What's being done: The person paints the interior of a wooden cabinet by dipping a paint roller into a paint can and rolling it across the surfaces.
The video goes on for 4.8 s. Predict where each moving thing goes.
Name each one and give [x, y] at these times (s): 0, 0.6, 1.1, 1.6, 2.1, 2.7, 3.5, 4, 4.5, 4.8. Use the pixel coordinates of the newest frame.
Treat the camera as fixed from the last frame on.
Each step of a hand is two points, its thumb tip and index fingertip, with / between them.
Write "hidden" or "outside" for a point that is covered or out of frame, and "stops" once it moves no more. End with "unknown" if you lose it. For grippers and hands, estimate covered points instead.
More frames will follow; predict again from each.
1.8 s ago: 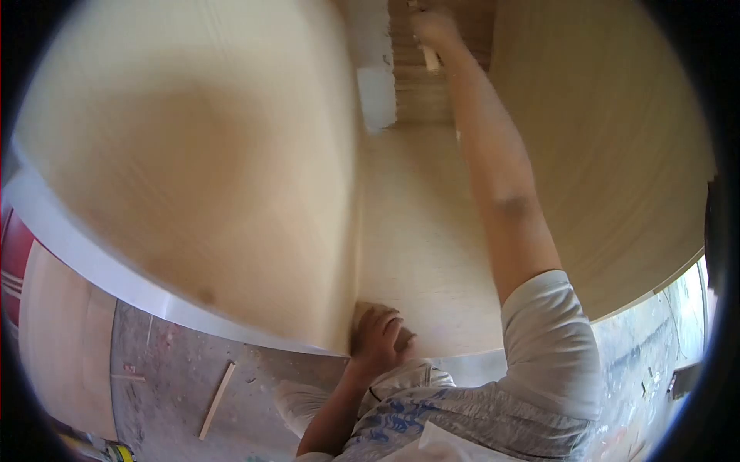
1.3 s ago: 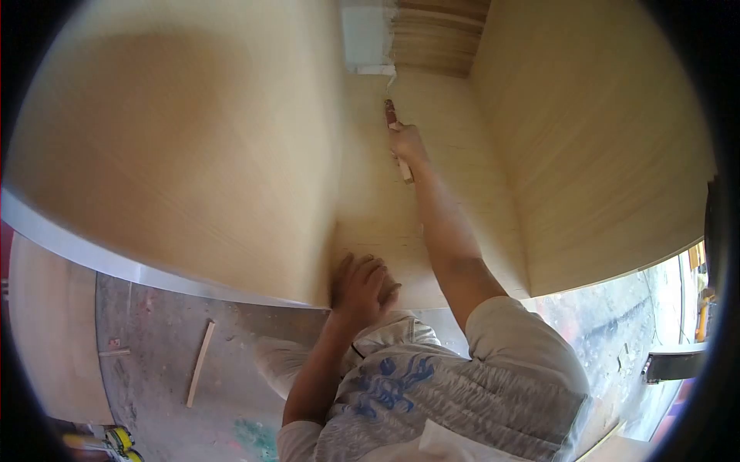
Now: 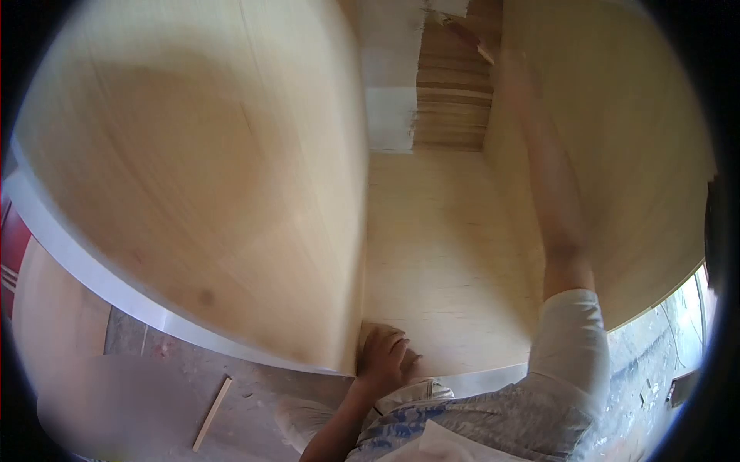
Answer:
small paint roller with red grip and wooden extension: [462, 32] [481, 10] [495, 37] [507, 65] [409, 55] [392, 60] [430, 166] [458, 64] [436, 187] [441, 158]
right hand: [491, 62]/[488, 48] outside [545, 3]/outside [511, 60]/[508, 52] [405, 75]/[407, 74] [387, 41]/[385, 44] [425, 162]/[424, 164] [446, 59]/[449, 58] [433, 177]/[432, 189] [442, 161]/[442, 154]

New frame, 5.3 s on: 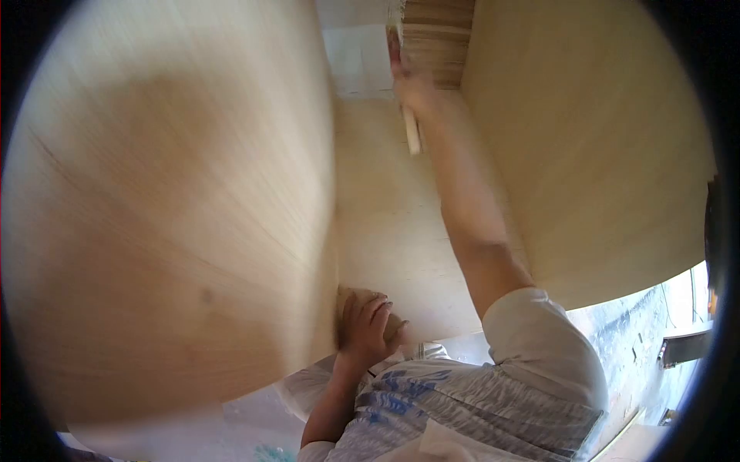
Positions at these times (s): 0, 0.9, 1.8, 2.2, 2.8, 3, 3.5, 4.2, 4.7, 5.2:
small paint roller with red grip and wooden extension: [395, 58] outside [447, 102] outside outside [479, 36] [468, 111] [465, 49] [469, 50] [469, 132]
left hand: [404, 324]/[389, 305] [402, 329]/[390, 313] [400, 322]/[387, 307] [402, 326]/[387, 311] [407, 324]/[393, 307] [406, 322]/[390, 307] [395, 321]/[381, 306] [390, 322]/[373, 306] [395, 319]/[380, 303] [400, 324]/[385, 308]
right hand: [390, 57]/[396, 56] outside [441, 97]/[443, 103] outside [485, 12]/outside [479, 69]/[489, 43] [472, 142]/[479, 113] [465, 75]/[474, 50] [474, 87]/[481, 60] [478, 151]/[478, 124]

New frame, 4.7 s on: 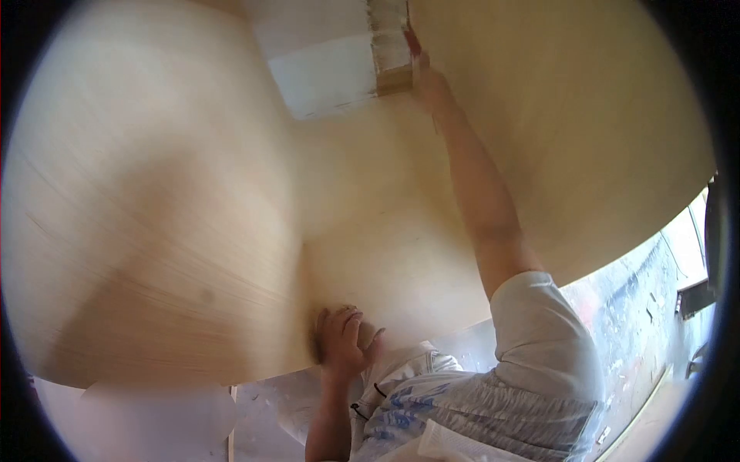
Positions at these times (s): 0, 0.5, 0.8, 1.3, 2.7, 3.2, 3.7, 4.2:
small paint roller with red grip and wooden extension: [412, 42] [428, 124] [423, 71] [406, 4] [382, 121] [394, 104] [387, 112] [402, 117]
right hand: [423, 77]/[426, 49] [441, 141]/[436, 115] [444, 94]/[422, 67] [410, 24]/outside [389, 136]/[387, 126] [375, 124]/[382, 126] [387, 121]/[391, 127] [424, 135]/[418, 120]

